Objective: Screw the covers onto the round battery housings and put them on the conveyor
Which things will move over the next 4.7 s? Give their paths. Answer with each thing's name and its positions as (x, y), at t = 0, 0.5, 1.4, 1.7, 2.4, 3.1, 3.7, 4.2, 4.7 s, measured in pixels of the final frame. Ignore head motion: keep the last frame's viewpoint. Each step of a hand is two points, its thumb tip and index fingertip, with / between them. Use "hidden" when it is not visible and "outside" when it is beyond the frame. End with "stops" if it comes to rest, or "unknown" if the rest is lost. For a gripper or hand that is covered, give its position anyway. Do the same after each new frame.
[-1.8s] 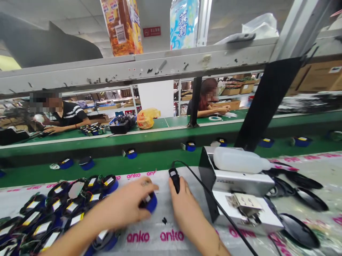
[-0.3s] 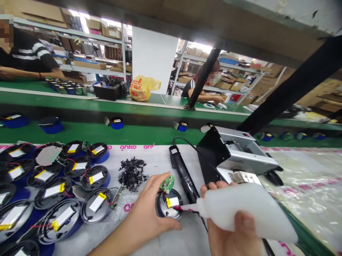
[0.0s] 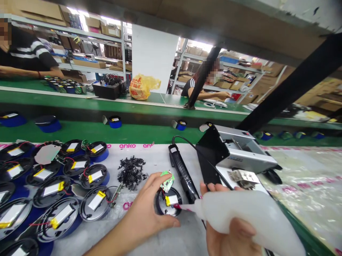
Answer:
round blue battery housing: (168, 203) (171, 203) (173, 200) (176, 201) (177, 202) (175, 199) (173, 201) (170, 195) (168, 200)
white glue squeeze bottle: (248, 218) (315, 126) (249, 140) stops
green circuit board with grey back: (167, 181) (160, 180) (162, 181) (170, 194) (169, 188) (167, 182) (166, 182) (181, 184) (182, 191)
small black plastic piece: hidden hidden hidden hidden (148, 175) (158, 176) (159, 175) hidden hidden
left hand: (180, 225)/(172, 177) (162, 181)/(157, 168) (156, 183)/(161, 182) (160, 190)/(176, 195) (150, 164)/(152, 165) (161, 175)/(158, 175) (160, 177)/(158, 175) (177, 222)/(174, 179) (175, 221)/(174, 187)
right hand: (241, 212)/(234, 191) (274, 135)/(271, 117) (171, 184)/(165, 178) (175, 181)/(164, 176) (174, 183)/(167, 175) (170, 182)/(167, 179) (172, 191)/(163, 177) (182, 189)/(173, 172) unknown

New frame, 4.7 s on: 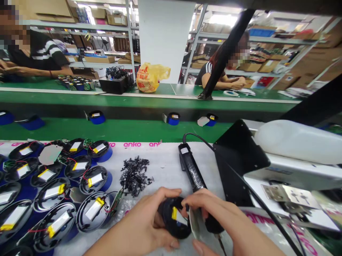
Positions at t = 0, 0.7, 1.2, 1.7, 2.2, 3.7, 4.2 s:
round blue battery housing: (174, 216) (177, 224) (174, 223) (173, 224) (177, 223) (179, 224) (176, 226)
round black cover: hidden hidden hidden hidden hidden outside (230, 242)
green circuit board with grey back: (193, 210) (194, 226) (178, 221) (175, 219) (176, 219) (180, 222) (179, 225)
left hand: (183, 248)/(183, 200) (184, 210)/(189, 210) (173, 213)/(183, 200) (174, 203)/(185, 199) (175, 199)/(182, 197) (196, 226)/(174, 190) (184, 228)/(177, 209)

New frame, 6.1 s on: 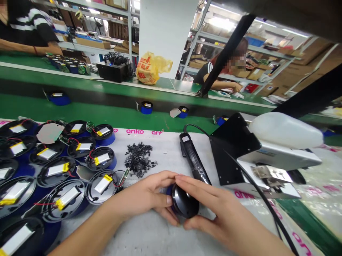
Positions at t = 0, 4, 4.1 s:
round blue battery housing: (176, 201) (185, 205) (191, 207)
round black cover: (185, 200) (185, 201) (191, 203)
right hand: (185, 221)/(172, 181) (184, 219)/(179, 180) (199, 218)/(185, 182)

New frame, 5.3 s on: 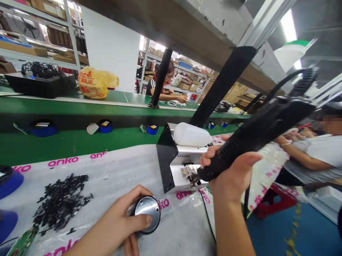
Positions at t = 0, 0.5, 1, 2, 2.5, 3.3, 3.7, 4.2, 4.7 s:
black electric screwdriver: (254, 139) (191, 181) (176, 190) (256, 149) (199, 148) (200, 153) (199, 151) (197, 164) hidden
left hand: (153, 217)/(151, 204) (153, 218)/(155, 203) (150, 221)/(156, 205) (151, 248)/(156, 201) (148, 249)/(158, 208) (147, 253)/(157, 204) (149, 253)/(156, 209) (146, 253)/(154, 206) (148, 248)/(155, 206)
right hand: (279, 151)/(227, 139) (208, 181)/(183, 154) (189, 178)/(175, 178) (291, 172)/(210, 147) (198, 197)/(161, 163) (222, 188)/(171, 162) (207, 187)/(166, 164) (236, 197)/(175, 162) unknown

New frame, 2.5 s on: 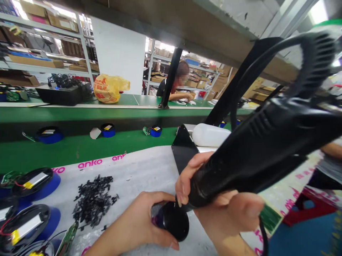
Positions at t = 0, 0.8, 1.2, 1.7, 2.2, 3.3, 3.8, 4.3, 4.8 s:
black electric screwdriver: (259, 153) (255, 156) (254, 154) (254, 168) hidden (242, 145) (329, 155) (300, 168) (237, 153)
left hand: (180, 249)/(183, 209) (179, 253)/(182, 205) (181, 253)/(181, 209) (178, 253)/(180, 207) (179, 248)/(180, 207) (185, 249)/(184, 208) (170, 212)/(176, 189) (176, 255)/(179, 197) (178, 255)/(182, 212)
right hand: (256, 203)/(195, 165) (281, 194)/(205, 164) (261, 192)/(200, 166) (301, 205)/(210, 165) unknown

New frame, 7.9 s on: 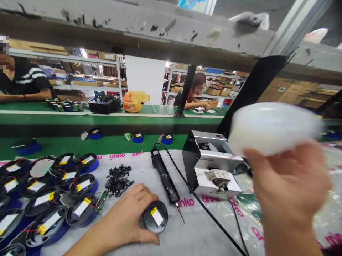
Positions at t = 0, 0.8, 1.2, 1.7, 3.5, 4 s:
white glue squeeze bottle: (274, 129) (208, 186) (206, 185) (245, 125) (219, 142) (219, 142)
round blue battery housing: (156, 216) (154, 212) (155, 212) (154, 212) hidden (153, 205)
left hand: (165, 248)/(162, 205) (160, 239)/(160, 200) (158, 239)/(161, 200) (134, 214)/(157, 192) unknown
right hand: (245, 146)/(277, 115) (204, 180)/(200, 166) (206, 176)/(200, 164) (221, 137)/(226, 111) unknown

